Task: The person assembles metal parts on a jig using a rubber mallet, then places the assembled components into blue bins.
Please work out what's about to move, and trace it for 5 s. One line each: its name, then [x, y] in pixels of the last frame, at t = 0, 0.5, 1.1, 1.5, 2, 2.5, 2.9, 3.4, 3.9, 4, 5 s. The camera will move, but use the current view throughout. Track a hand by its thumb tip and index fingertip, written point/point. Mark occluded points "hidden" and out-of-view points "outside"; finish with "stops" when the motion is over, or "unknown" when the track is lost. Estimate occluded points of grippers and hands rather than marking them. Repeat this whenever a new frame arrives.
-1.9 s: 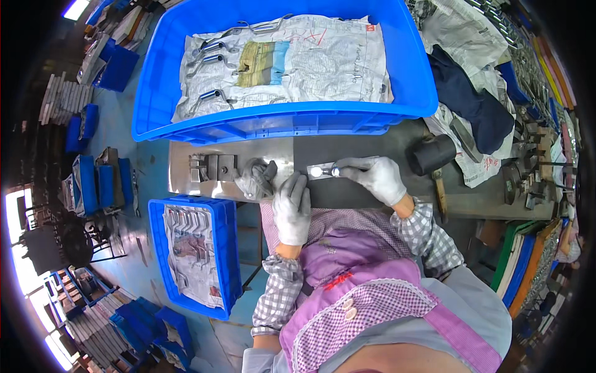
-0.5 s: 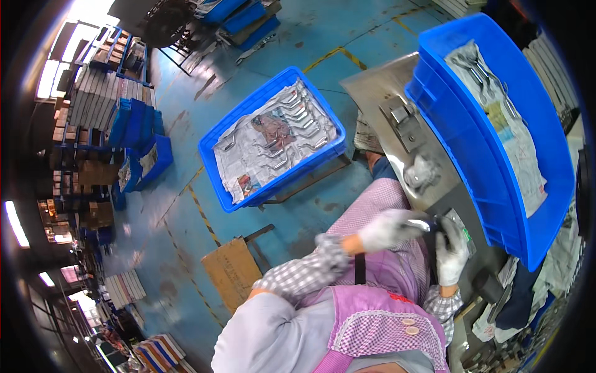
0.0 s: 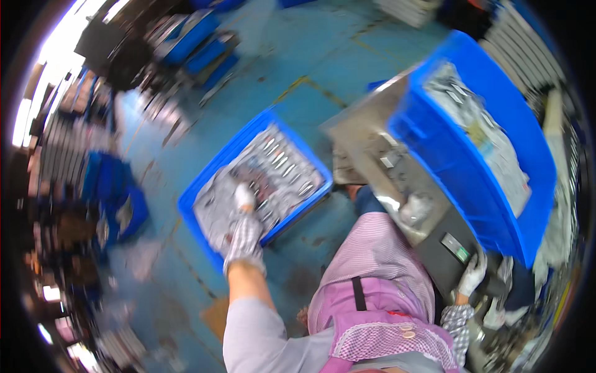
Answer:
chrome metal handle: hidden hidden [501, 133] [511, 127] [522, 266] [479, 277] [467, 253] [467, 262] [472, 264] [473, 261] [270, 172]
left hand: [275, 187]/[274, 186] [421, 159]/[427, 148] [469, 106]/[470, 100] [477, 107]/[477, 102] [469, 212]/[471, 193] [443, 258]/[455, 242] [437, 251]/[447, 237] [442, 260]/[452, 239] [447, 258]/[457, 238] [449, 256]/[459, 236] [273, 176]/[272, 177]
right hand: [483, 264]/[488, 255] [462, 261]/[471, 254] [463, 261]/[471, 257] [464, 260]/[471, 257] [470, 264]/[476, 258] [476, 285]/[477, 276] [467, 259]/[466, 254] [467, 274]/[474, 266] [467, 278]/[475, 270] [466, 277]/[475, 268] [475, 256]/[476, 250]

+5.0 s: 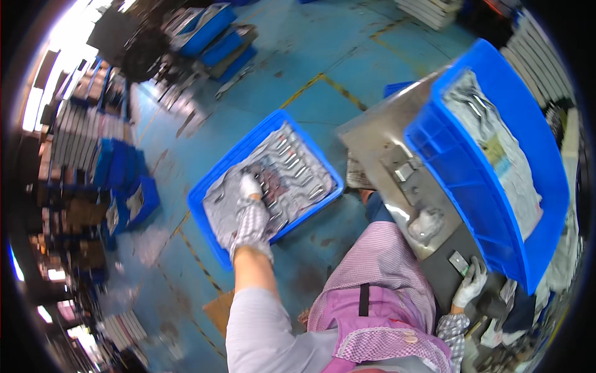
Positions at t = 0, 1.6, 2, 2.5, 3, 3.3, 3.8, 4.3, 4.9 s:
chrome metal handle: hidden hidden [445, 243] [436, 255] [438, 259] stops
left hand: [251, 175]/[250, 176] [447, 188]/[446, 176] [450, 261]/[464, 240] [433, 258]/[443, 234] [436, 258]/[449, 238] [435, 257]/[445, 234] [426, 248]/[446, 232] [425, 263]/[438, 254] [441, 270]/[451, 249]
right hand: [472, 264]/[473, 257] [489, 275]/[500, 258] [459, 279]/[466, 269] [449, 281]/[463, 270] [453, 283]/[467, 273] [451, 280]/[465, 271] [456, 283]/[467, 273] [460, 274]/[463, 265] [461, 289]/[467, 282]

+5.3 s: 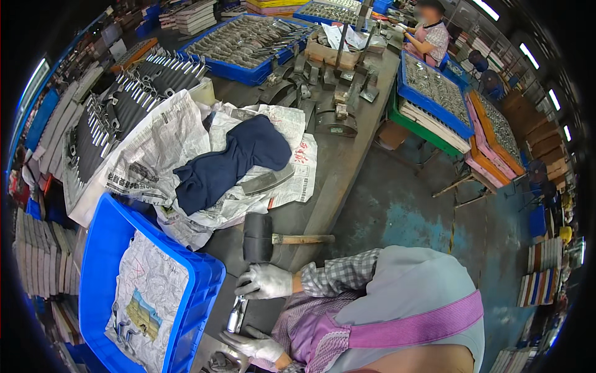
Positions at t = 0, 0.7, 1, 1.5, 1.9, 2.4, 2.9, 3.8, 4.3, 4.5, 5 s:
chrome metal handle: [237, 315] [235, 317] [235, 317] [236, 321] [238, 314] [241, 319] [240, 310] [241, 314] [236, 311] [250, 338] outside
left hand: [244, 327]/[223, 331] [243, 328]/[222, 333] [243, 327]/[223, 333] [244, 334]/[224, 338] [249, 325]/[225, 329] [250, 326]/[227, 332] [250, 321]/[226, 327] [250, 322]/[227, 328] [249, 319]/[225, 323] [260, 338]/[237, 336] outside
right hand: [249, 298]/[240, 293] [248, 300]/[238, 296] [248, 299]/[238, 295] [249, 304]/[238, 300] [250, 288]/[241, 285] [257, 304]/[244, 298] [281, 240]/[277, 228] [253, 292]/[242, 289] [244, 295]/[228, 293] [249, 324]/[236, 334] [235, 257]/[230, 250]

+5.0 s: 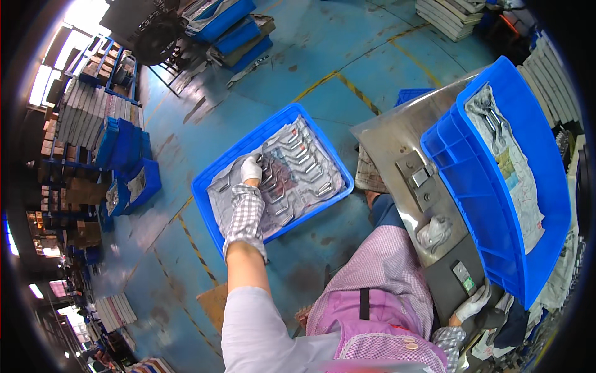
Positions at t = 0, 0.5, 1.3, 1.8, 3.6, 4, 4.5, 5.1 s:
chrome metal handle: hidden hidden hidden [485, 84] [443, 265] [439, 258] [434, 264] [460, 275]
left hand: [261, 161]/[259, 155] [352, 176]/[358, 165] [571, 173]/[566, 163] [536, 162]/[531, 157] [444, 278]/[458, 258] [443, 278]/[457, 258] [443, 279]/[457, 259] [453, 289]/[467, 265]
right hand: [484, 288]/[487, 281] [479, 299]/[483, 294] [472, 274]/[476, 271] [478, 295]/[485, 288] [482, 326]/[493, 326] [468, 326]/[471, 318] [471, 312]/[481, 307] [463, 295]/[472, 283]

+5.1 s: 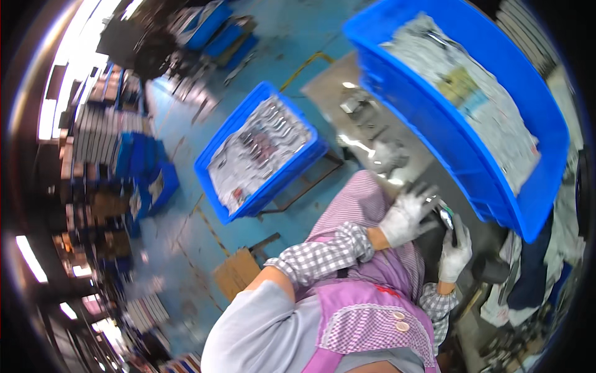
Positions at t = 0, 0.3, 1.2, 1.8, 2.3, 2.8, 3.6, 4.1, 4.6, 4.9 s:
chrome metal handle: [445, 214] [386, 205] [242, 151] [251, 135] hidden hidden hidden hidden hidden hidden
chrome metal handle: hidden hidden hidden hidden hidden hidden [505, 158] [468, 259] [470, 234] [440, 207]
left hand: [431, 225]/[439, 194] [379, 215]/[384, 198] [242, 157]/[241, 151] [249, 138]/[253, 134] [248, 130]/[250, 120] [404, 29]/[413, 21] [456, 112]/[464, 92] [434, 198]/[446, 185] [413, 208]/[433, 196] [403, 206]/[414, 195]
right hand: [447, 233]/[455, 217] [440, 214]/[442, 201] [489, 228]/[492, 220] [491, 233]/[494, 226] [472, 228]/[476, 216] [453, 213]/[459, 204] [457, 207]/[461, 199] [449, 233]/[454, 215] [464, 245]/[465, 234] [442, 216]/[443, 210]

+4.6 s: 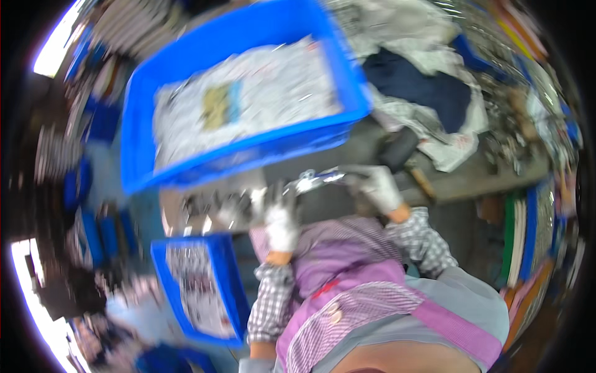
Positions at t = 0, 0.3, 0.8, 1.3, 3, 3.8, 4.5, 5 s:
chrome metal handle: [326, 176] [291, 196] [303, 192] [307, 192] hidden hidden hidden hidden
chrome metal handle: hidden [173, 104] [173, 104] [173, 104] hidden hidden [145, 87] [301, 203]
left hand: [290, 212]/[288, 188] [282, 221]/[275, 208] [298, 210]/[279, 194] [301, 207]/[281, 192] [142, 177]/[137, 157] [158, 121]/[156, 120] [152, 111]/[150, 104] [303, 214]/[292, 193]
right hand: [339, 182]/[334, 174] [303, 193]/[300, 187] [322, 185]/[317, 176] [334, 188]/[330, 173] [326, 179]/[324, 166] [320, 184]/[319, 168] [322, 178]/[321, 169] [404, 165]/[408, 151]

